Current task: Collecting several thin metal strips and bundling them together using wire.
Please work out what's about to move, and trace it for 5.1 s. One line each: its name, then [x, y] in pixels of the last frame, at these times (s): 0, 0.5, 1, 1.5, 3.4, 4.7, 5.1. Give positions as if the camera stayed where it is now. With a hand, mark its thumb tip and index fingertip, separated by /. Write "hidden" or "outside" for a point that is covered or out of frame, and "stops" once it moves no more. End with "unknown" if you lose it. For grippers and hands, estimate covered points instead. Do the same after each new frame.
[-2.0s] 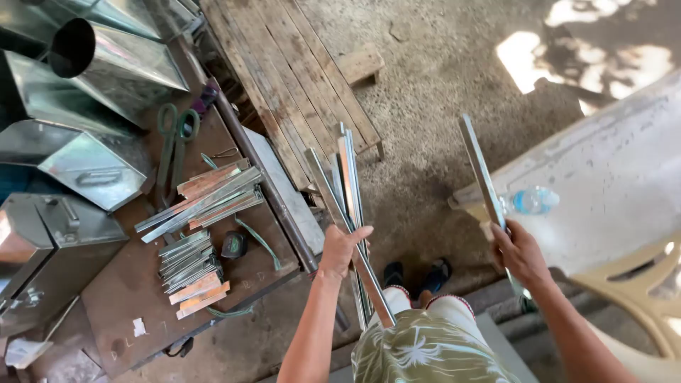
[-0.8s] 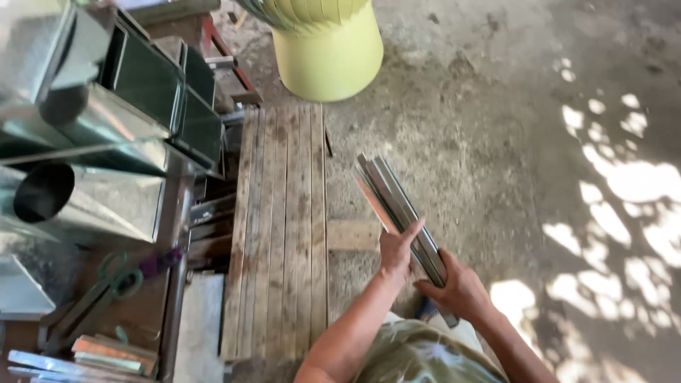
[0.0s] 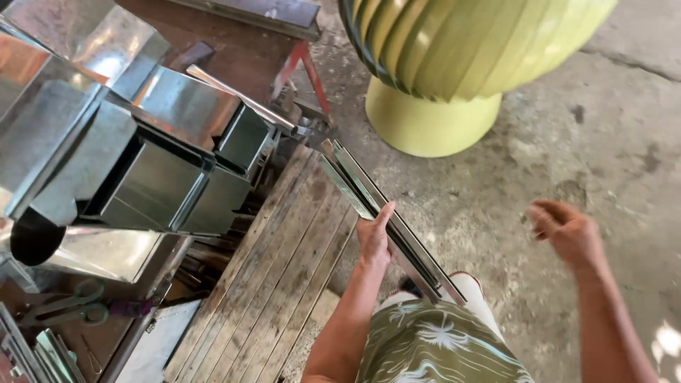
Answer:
bundle of thin metal strips: [388, 223] [349, 114] [329, 70] [362, 136] outside [268, 68] [226, 79]
flat steel bar tool with purple handle: [115, 309] hidden hidden hidden [177, 325] [359, 27] [285, 8]
left hand: [389, 205]/[383, 200] [347, 106]/[343, 114] [324, 70]/[323, 79] [370, 128]/[349, 145] outside [273, 65]/[266, 74] [231, 78]/[227, 91]
right hand: [535, 209]/[535, 205] [526, 70]/[538, 64] [497, 71]/[509, 63] [420, 72]/[415, 71] [216, 318]/[224, 311] [391, 70]/[395, 72] [316, 46]/[324, 45]

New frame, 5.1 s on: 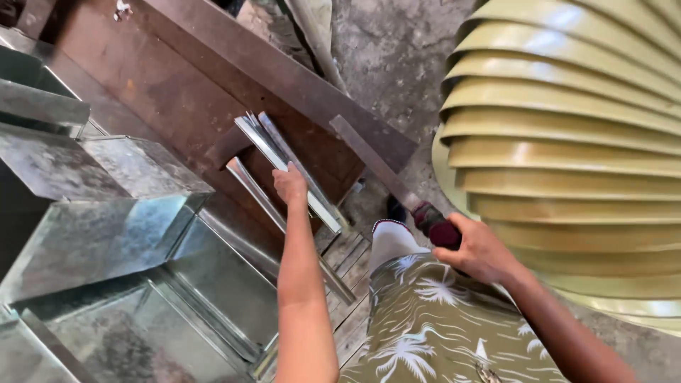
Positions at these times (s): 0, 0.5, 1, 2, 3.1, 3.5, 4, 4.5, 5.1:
bundle of thin metal strips: [289, 173] [279, 159] stops
flat steel bar tool with purple handle: [402, 195] [393, 166] [392, 161] [403, 177] [391, 162] [388, 162] [384, 146] [344, 83] [340, 99]
thin metal strip: hidden [274, 161] [320, 126] [312, 102] [310, 98] [310, 93] [313, 96] [322, 98] [322, 100]
left hand: [295, 161]/[287, 172] [278, 155]/[285, 161] [310, 113]/[321, 121] [301, 91]/[285, 86] [296, 89]/[284, 69] [298, 84]/[288, 64] [299, 85]/[286, 65] [365, 131]/[360, 131] [364, 134]/[361, 131]
right hand: [436, 254]/[444, 234] [424, 216]/[431, 198] [410, 197]/[421, 184] [415, 210]/[432, 198] [401, 180]/[421, 172] [400, 182]/[421, 178] [396, 175]/[419, 175] [355, 112]/[376, 107] [353, 112]/[376, 104]

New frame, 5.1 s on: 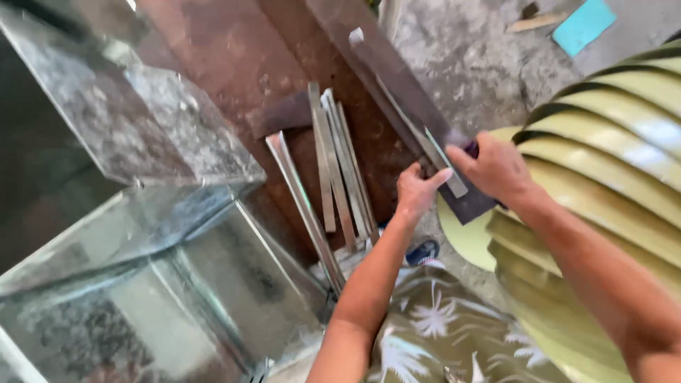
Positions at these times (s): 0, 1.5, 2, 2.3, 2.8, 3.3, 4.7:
flat steel bar tool with purple handle: [438, 128] [509, 232] [493, 219] [491, 213] [472, 193] [466, 149] [446, 179]
thin metal strip: [406, 115] [380, 139] [413, 125] [414, 123] [409, 115] [378, 141] [378, 141]
left hand: [448, 173]/[439, 165] [400, 156]/[390, 147] [425, 125]/[431, 149] [400, 94]/[391, 84] [397, 85]/[396, 59] [401, 121]/[361, 99] [386, 181]/[373, 180]
right hand: [451, 149]/[478, 148] [518, 270]/[518, 278] [503, 257]/[512, 263] [500, 258]/[514, 262] [483, 250]/[504, 253] [476, 200]/[495, 207] [453, 202]/[469, 209]

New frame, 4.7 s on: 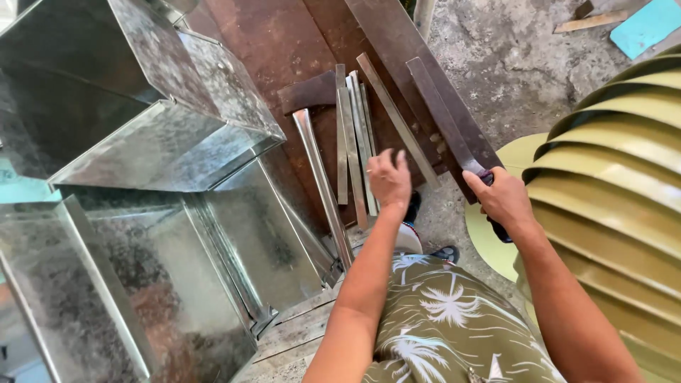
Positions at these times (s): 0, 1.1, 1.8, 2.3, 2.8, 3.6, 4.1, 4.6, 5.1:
flat steel bar tool with purple handle: [461, 152] [493, 158] [482, 171] [485, 178] [490, 170] [467, 96] [501, 48] [491, 54] [467, 128]
thin metal strip: hidden [429, 89] [425, 87] [424, 88] [427, 89] [439, 95] [417, 93] stops
left hand: [402, 152]/[389, 151] [441, 88]/[437, 104] [416, 64]/[424, 42] [415, 64]/[424, 40] [414, 63]/[423, 37] [452, 130]/[448, 137] [434, 151]/[438, 166] stops
right hand: [465, 174]/[482, 185] [500, 193]/[511, 207] [492, 199]/[507, 208] [490, 207]/[510, 219] [489, 207]/[504, 223] [477, 128]/[493, 134] [490, 91]/[501, 98] [488, 89]/[496, 109] [471, 156]/[497, 160]

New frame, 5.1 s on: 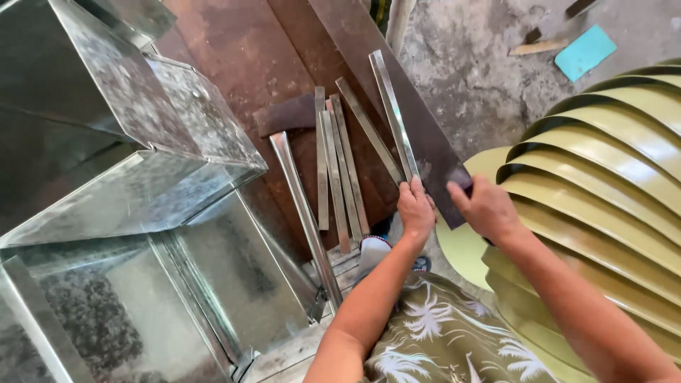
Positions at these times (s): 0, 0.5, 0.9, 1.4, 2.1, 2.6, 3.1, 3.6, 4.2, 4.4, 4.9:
flat steel bar tool with purple handle: [447, 160] [458, 140] [450, 156] [414, 127] [493, 197] [469, 181] [439, 110] [460, 177] [454, 201] stops
thin metal strip: [396, 126] [405, 131] [402, 132] [398, 137] [404, 104] [407, 99] [396, 99] [389, 99] [403, 124] [389, 145] [394, 155]
left hand: [415, 177]/[421, 191] [426, 187]/[427, 199] [426, 185]/[424, 198] [427, 186]/[425, 198] [400, 83]/[392, 52] [397, 80]/[390, 50] [415, 112]/[368, 103] [404, 148]/[383, 139] [388, 142]/[398, 141] [381, 155]/[384, 154] [358, 174]/[342, 173]
right hand: [451, 187]/[475, 191] [467, 194]/[481, 199] [454, 199]/[476, 202] [418, 147]/[443, 154] [487, 237]/[501, 235] [471, 225]/[484, 232] [440, 138]/[451, 151] [460, 201]/[463, 218] [455, 219]/[465, 235] stops

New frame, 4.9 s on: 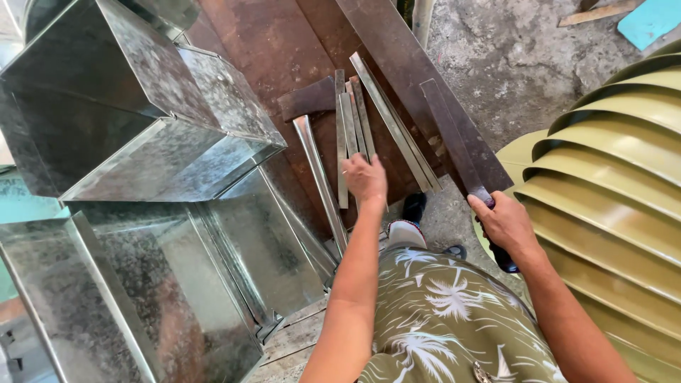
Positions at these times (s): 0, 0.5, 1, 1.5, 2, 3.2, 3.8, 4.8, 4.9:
flat steel bar tool with purple handle: [469, 178] [468, 175] [468, 178] [505, 185] [499, 164] [470, 168] [459, 109] [468, 109] [480, 128]
thin metal strip: hidden [355, 158] [324, 136] [409, 100] [413, 100] [418, 93] [423, 93] [419, 97] [419, 97]
left hand: [376, 155]/[361, 155] [364, 158]/[350, 165] [330, 126]/[320, 128] [412, 93]/[413, 98] [406, 90]/[390, 108] [406, 65]/[404, 40] [449, 134]/[419, 126] [414, 116]/[405, 83] [409, 94]/[437, 67]
right hand: [470, 199]/[484, 213] [469, 197]/[483, 211] [470, 198]/[481, 211] [497, 217]/[510, 225] [502, 196]/[515, 199] [466, 204]/[480, 216] [470, 122]/[493, 125] [474, 131]/[489, 148] [485, 155]/[494, 174]

